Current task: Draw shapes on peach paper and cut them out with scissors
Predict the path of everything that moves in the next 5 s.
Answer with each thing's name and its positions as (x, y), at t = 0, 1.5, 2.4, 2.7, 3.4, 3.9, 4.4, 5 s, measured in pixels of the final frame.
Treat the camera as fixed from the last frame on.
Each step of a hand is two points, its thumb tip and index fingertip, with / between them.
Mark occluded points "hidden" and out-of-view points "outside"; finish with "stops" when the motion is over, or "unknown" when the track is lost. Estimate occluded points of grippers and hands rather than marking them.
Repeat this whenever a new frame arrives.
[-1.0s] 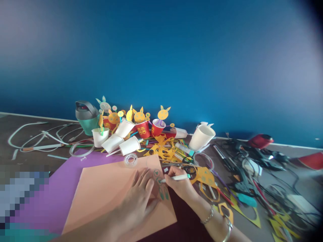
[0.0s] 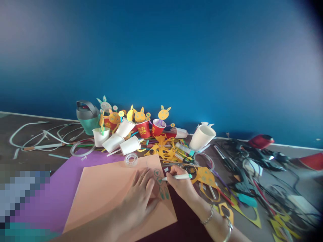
white marker with teal end: (178, 177) (178, 175) (177, 177) (177, 177) (182, 171) (184, 171) (187, 173) (186, 172)
peach paper sheet: (121, 198) (123, 200) (123, 200) (123, 201) (125, 203) stops
left hand: (156, 197)/(157, 181) (157, 203)/(160, 183) (156, 203)/(161, 182) (156, 203)/(160, 183) (159, 210)/(162, 188) (162, 220)/(161, 187) (155, 218)/(159, 187) (162, 209)/(160, 181)
right hand: (168, 173)/(173, 180) (167, 171)/(172, 177) (164, 172)/(171, 179) (165, 173)/(171, 179) (170, 165)/(174, 171) (174, 161)/(174, 165) (176, 162)/(175, 166) (177, 161)/(176, 166)

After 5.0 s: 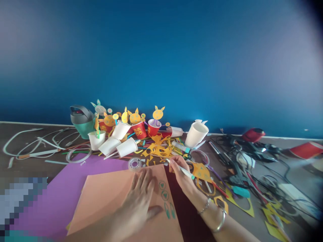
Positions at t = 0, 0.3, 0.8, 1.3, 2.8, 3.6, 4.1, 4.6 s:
white marker with teal end: (182, 169) (179, 169) (175, 171) (174, 171) stops
peach paper sheet: (125, 206) (126, 204) (127, 200) stops
left hand: (160, 206)/(157, 180) (160, 210)/(158, 178) (160, 214)/(159, 180) stops
right hand: (172, 160)/(172, 164) (167, 164)/(169, 166) (164, 165)/(166, 169) (164, 168)/(167, 171) stops

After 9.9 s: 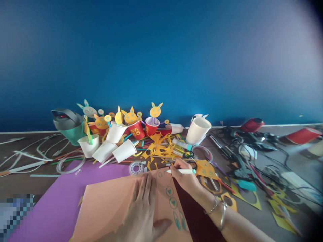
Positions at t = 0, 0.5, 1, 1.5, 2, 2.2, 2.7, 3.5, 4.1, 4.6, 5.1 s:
left hand: (168, 219)/(157, 181) (168, 219)/(157, 181) (168, 220)/(157, 181) (169, 220)/(158, 180) (169, 220)/(158, 180) (169, 220)/(158, 180) (167, 214)/(156, 178) (164, 216)/(156, 177) stops
right hand: (171, 167)/(178, 172) (173, 168)/(178, 173) (173, 169)/(177, 174) (172, 169)/(176, 174) (171, 168)/(176, 174) (171, 164)/(176, 171) (169, 170)/(175, 175) (168, 167)/(174, 173) (167, 170)/(172, 175) stops

